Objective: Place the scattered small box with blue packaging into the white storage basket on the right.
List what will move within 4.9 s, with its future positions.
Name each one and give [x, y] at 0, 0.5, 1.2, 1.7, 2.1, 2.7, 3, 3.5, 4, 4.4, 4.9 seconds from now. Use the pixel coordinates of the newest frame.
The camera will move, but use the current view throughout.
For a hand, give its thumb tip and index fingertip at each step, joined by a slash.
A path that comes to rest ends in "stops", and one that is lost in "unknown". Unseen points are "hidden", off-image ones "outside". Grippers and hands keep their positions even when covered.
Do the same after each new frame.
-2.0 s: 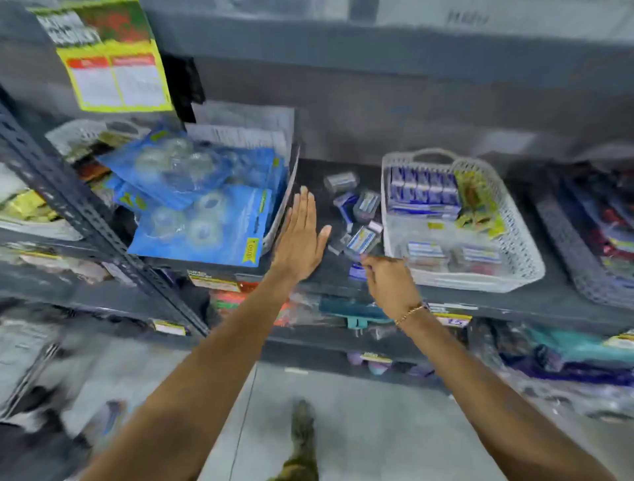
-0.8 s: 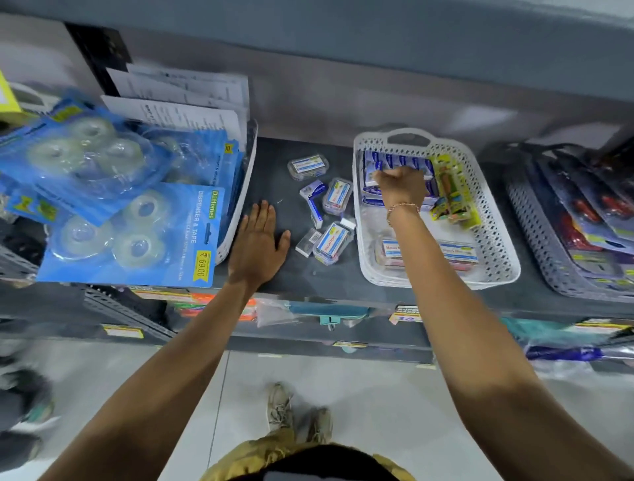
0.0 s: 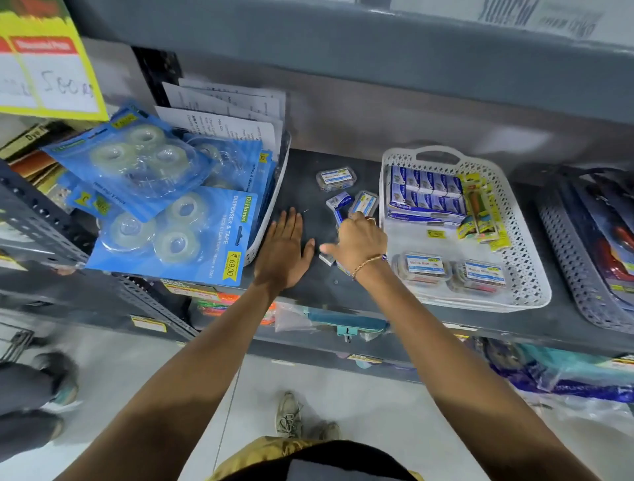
small blue and white box: [328, 258] [336, 222] [421, 187] [427, 191] hidden hidden hidden hidden hidden hidden hidden
small blue and white box: [339, 215] [339, 215] [339, 215] [339, 215] [339, 215] [340, 214] [382, 188] [426, 212] [450, 190] hidden hidden
right hand: [322, 246]/[342, 238] [336, 217]/[337, 226] [422, 187]/[425, 182] [430, 188]/[432, 187] [416, 192]/[424, 200] [337, 220]/[346, 208] [383, 192]/[386, 194] [432, 217]/[438, 202] [448, 199]/[448, 191] [440, 189]/[435, 204] [394, 196]/[396, 200]

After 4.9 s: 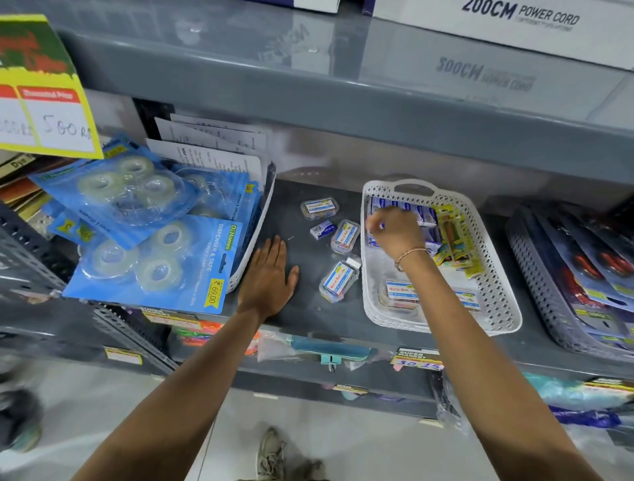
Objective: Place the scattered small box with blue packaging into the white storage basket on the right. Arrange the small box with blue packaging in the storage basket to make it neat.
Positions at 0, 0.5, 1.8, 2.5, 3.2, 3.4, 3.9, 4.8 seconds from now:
small blue and white box: [354, 263] [351, 256] [426, 227] hidden hidden hidden hidden hidden
small blue and white box: [323, 230] [323, 230] [323, 230] [323, 230] [317, 230] [314, 227] [422, 208] hidden
right hand: [373, 225]/[375, 229] [352, 254]/[350, 241] [438, 220]/[433, 217] [362, 208]/[357, 214] [311, 232]/[328, 216] [311, 234]/[322, 212] [422, 216]/[427, 214] [440, 234]/[435, 228]

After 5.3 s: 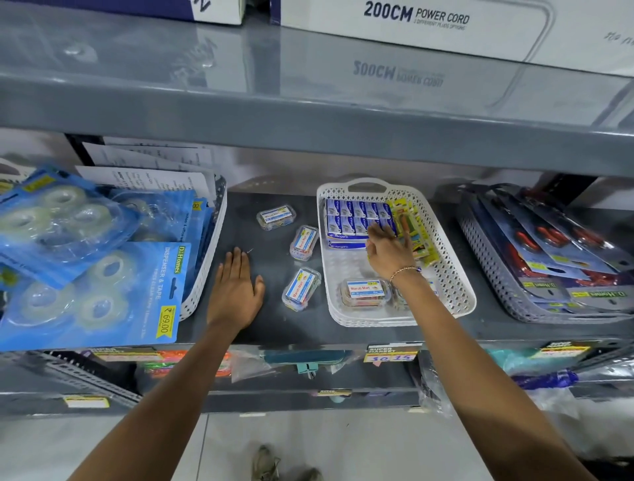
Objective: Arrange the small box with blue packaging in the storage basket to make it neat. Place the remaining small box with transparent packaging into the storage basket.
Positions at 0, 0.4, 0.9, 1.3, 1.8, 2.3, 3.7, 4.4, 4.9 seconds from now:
small clear plastic box with label: [304, 242] [304, 242] [304, 242] [304, 242] [304, 242] [304, 242] [304, 242] [291, 248] [299, 284]
small clear plastic box with label: [301, 289] [301, 289] [301, 289] [301, 289] [301, 289] [301, 289] [294, 296] stops
right hand: [372, 242]/[369, 231] [359, 237]/[364, 222] [347, 240]/[350, 224] [340, 242]/[340, 224] [377, 247]/[383, 188] [386, 247]/[373, 194] [305, 304]/[281, 281] [298, 252]/[284, 239] [312, 292]/[290, 280]

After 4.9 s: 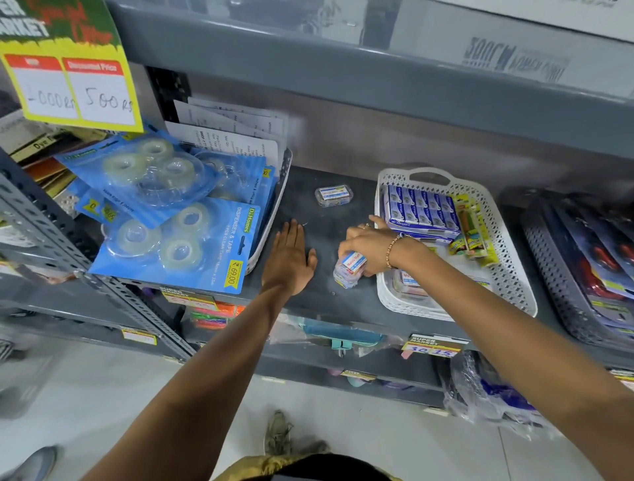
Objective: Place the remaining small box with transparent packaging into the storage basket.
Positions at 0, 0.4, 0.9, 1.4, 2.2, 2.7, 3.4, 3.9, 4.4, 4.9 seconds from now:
small clear plastic box with label: [352, 263] [344, 260] [350, 233] [416, 240] [411, 249] stops
small clear plastic box with label: [345, 277] [337, 271] [340, 245] [409, 252] [405, 258] stops
small clear plastic box with label: [334, 194] [334, 194] [334, 194] [334, 194] [334, 194] [334, 194] [334, 194] [334, 194] [324, 197] [350, 224]
right hand: [364, 273]/[344, 257] [350, 283]/[343, 254] [347, 260]/[353, 232] [414, 265]/[416, 232] [412, 268]/[408, 241] [429, 244]/[428, 251] [422, 246]/[425, 250] [385, 192]/[386, 196] [335, 211]/[326, 183] [347, 244]/[340, 209]

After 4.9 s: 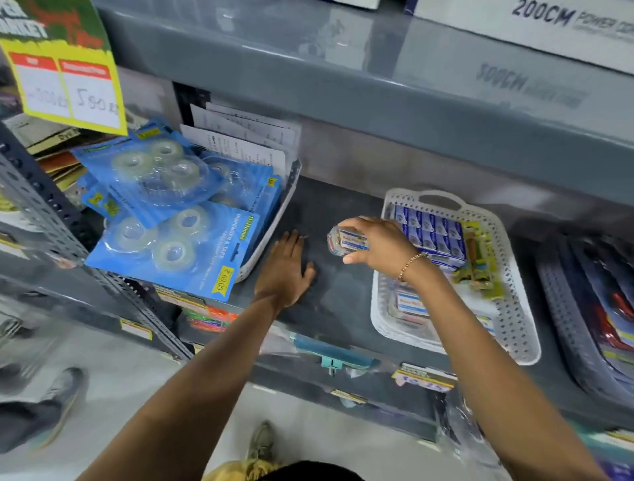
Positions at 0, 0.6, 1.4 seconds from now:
small clear plastic box with label: [348, 241] [478, 281] [457, 289]
right hand: [343, 261]/[340, 225] [467, 299]/[470, 270] [459, 305]/[454, 278]

